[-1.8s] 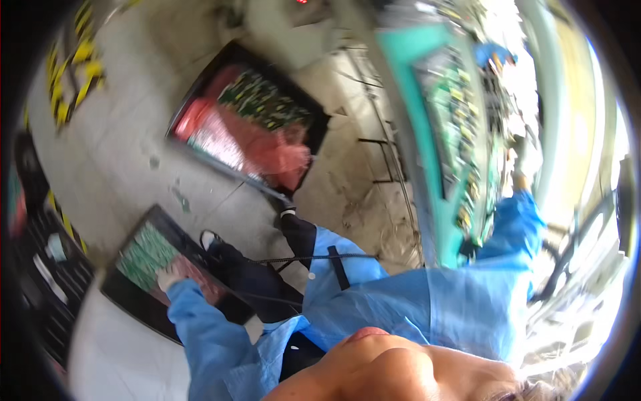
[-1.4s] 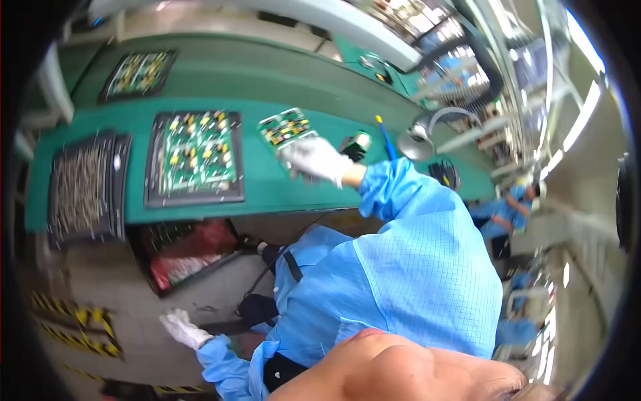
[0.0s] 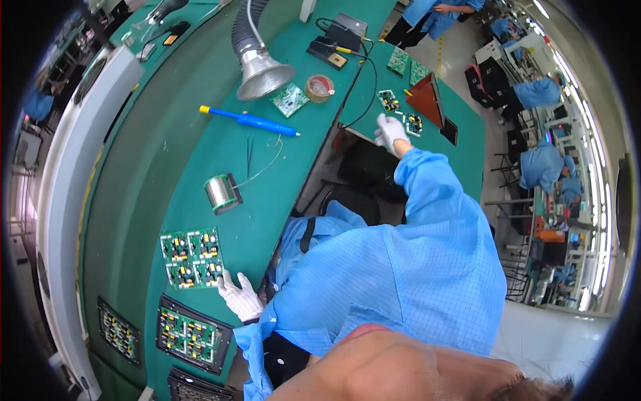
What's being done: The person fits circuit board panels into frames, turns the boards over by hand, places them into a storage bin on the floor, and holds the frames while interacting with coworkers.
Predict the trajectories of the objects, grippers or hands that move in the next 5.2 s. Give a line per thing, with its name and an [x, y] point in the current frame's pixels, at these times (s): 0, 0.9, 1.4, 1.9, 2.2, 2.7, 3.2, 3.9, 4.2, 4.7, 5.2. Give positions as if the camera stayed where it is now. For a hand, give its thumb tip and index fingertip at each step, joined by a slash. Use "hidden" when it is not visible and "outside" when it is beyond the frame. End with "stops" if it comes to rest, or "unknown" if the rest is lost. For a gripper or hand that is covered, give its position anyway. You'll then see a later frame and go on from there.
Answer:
green two-board circuit strip: [399, 61] [405, 57] [345, 4] [335, 13] [335, 13] [335, 13] [335, 13] hidden hidden hidden hidden
green two-board circuit strip: [420, 73] [420, 73] [420, 73] [426, 78] [408, 44] outside outside hidden hidden hidden hidden
black carrier frame: [118, 331] [118, 331] [118, 331] [118, 331] [118, 331] [118, 331] [118, 331] [118, 331] [114, 300] [149, 327] [195, 314]
green four-board circuit panel: [118, 331] [118, 331] [118, 331] [118, 331] [118, 331] [118, 331] [118, 331] [118, 331] [113, 299] [147, 325] [195, 313]
left hand: [240, 275]/[224, 272] [256, 235]/[245, 238] [254, 227]/[244, 230] [261, 225]/[253, 229] [270, 230]/[263, 235] [273, 228]/[267, 232] [277, 223]/[258, 232] [306, 369]/[301, 372] [305, 363]/[301, 365] [212, 383]/[209, 384] [176, 343]/[178, 351]
right hand: [379, 112]/[375, 123] [404, 70]/[411, 73] [357, 11]/[363, 14] [415, 78]/[426, 78] [415, 40]/[416, 38] outside [305, 66]/[292, 69] [126, 308]/[125, 289] [122, 284]/[122, 271] [149, 282]/[148, 284] [170, 289]/[155, 276]

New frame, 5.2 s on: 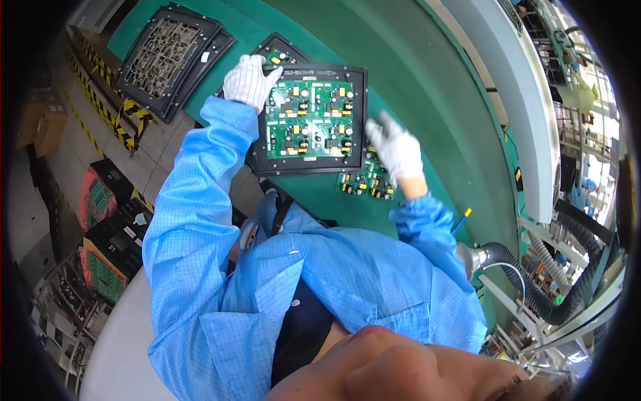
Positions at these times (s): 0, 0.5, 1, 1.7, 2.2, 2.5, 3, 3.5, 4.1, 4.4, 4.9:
green four-board circuit panel: [311, 119] [316, 118] [312, 118] [312, 117] [312, 117] [312, 117] [312, 117] [312, 117] [315, 117] [313, 117] [314, 158]
left hand: [281, 69]/[264, 60] [281, 74]/[271, 60] [269, 175]/[276, 152] [269, 171]/[271, 154] [275, 169]/[271, 150] [274, 165]/[268, 146] [292, 120]/[283, 100] [294, 108]/[291, 98] [301, 105]/[297, 93] [302, 98]/[284, 72] [290, 205]/[303, 203]
right hand: [369, 126]/[385, 107] [353, 77]/[356, 60] [344, 177]/[344, 150] [316, 148]/[310, 136] [312, 141]/[315, 136] [311, 143]/[311, 137] [340, 110]/[346, 97] [349, 98]/[351, 87] [351, 95]/[364, 93] [359, 98]/[365, 92] [355, 178]/[359, 148]

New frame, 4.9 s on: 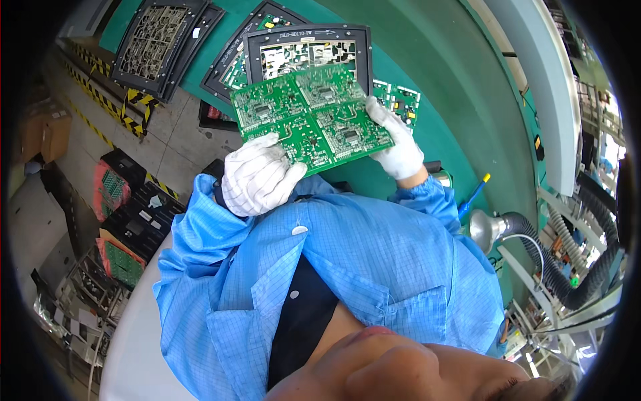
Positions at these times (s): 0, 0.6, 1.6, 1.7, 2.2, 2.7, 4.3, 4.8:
green four-board circuit panel: [311, 118] [338, 93] [325, 96] [326, 96] [327, 105] [341, 104] [323, 134] [309, 149]
left hand: [290, 169]/[302, 164] [265, 138]/[284, 119] [259, 130]/[285, 115] [258, 129]/[283, 117] [244, 140]/[283, 126] [265, 138]/[290, 120] [266, 172]/[299, 153] [237, 164]/[276, 139]
right hand: [359, 137]/[361, 106] [401, 107]/[387, 88] [397, 116]/[384, 89] [398, 117]/[385, 90] [402, 110]/[382, 84] [388, 137]/[397, 111] [381, 115]/[372, 92] [389, 116]/[357, 96]

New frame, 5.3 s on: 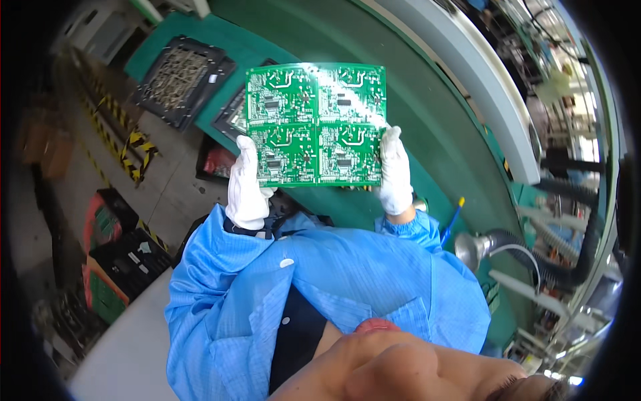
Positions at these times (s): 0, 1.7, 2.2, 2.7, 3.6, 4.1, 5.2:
green four-board circuit panel: [317, 124] [356, 181] [365, 145] [360, 119] [331, 81] [320, 78] [316, 80]
left hand: [241, 138]/[280, 140] [298, 151]/[325, 168] [312, 141]/[332, 148] [332, 125]/[344, 123] [326, 101]/[328, 90] [325, 98]/[325, 87] [314, 90]/[322, 90]
right hand: [389, 132]/[372, 122] [410, 206]/[387, 195] [389, 187]/[414, 150] [405, 127]/[405, 115] [372, 103]/[365, 93] [359, 95]/[351, 87] [360, 78]/[361, 69]

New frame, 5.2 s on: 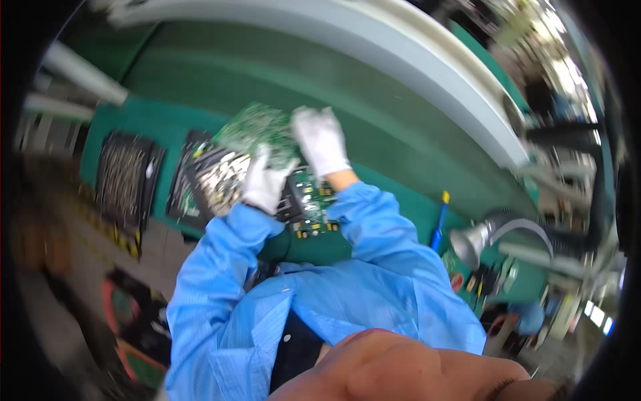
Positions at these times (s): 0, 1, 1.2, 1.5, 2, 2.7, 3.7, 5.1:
black carrier frame: [232, 184] [232, 184] [232, 184] [232, 184] [232, 184] [244, 187] [126, 184] [125, 195]
green four-board circuit panel: [258, 138] [276, 124] [270, 125] [267, 124] [266, 176] [328, 176] [318, 174] [305, 197]
left hand: [261, 147]/[269, 140] [261, 160]/[281, 152] [260, 165]/[282, 156] [250, 162]/[276, 152] [250, 229]/[255, 214] [213, 235]/[221, 247] [122, 229]/[130, 241] [273, 218]/[286, 212]
right hand: [301, 122]/[300, 110] [309, 143]/[309, 122] [307, 141]/[307, 120] [304, 136]/[301, 119] [355, 156]/[321, 172] [377, 171]/[358, 163] [369, 169]/[355, 160] [354, 188]/[339, 185]

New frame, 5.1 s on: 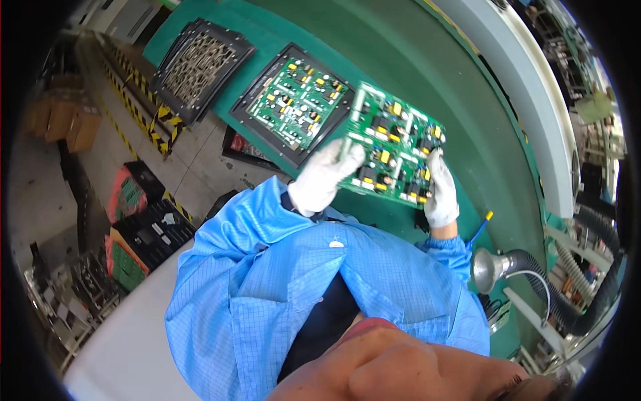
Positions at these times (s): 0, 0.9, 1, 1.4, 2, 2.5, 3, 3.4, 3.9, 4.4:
green four-board circuit panel: [392, 144] [394, 169] [393, 169] [396, 164] [421, 113] [424, 112] [428, 122] [444, 126] [428, 121] [358, 136]
green four-board circuit panel: [298, 102] [298, 102] [298, 102] [296, 100] [293, 100] [292, 101] [321, 82] [269, 51] [246, 126] [204, 196]
left hand: [361, 146]/[367, 149] [313, 132]/[304, 109] [305, 129]/[309, 106] [283, 136]/[307, 111] [292, 122]/[310, 109] [280, 120]/[307, 101] [282, 83]/[299, 71] [217, 77]/[219, 69] [207, 165]/[209, 162] [214, 220]/[211, 221]
right hand: [438, 159]/[422, 150] [429, 182]/[422, 176] [429, 180]/[421, 175] [438, 175]/[444, 165] [443, 145]/[445, 142] [448, 131]/[451, 135] [449, 136]/[451, 130] [479, 153]/[470, 141] [478, 158]/[465, 145] [422, 160]/[405, 133]

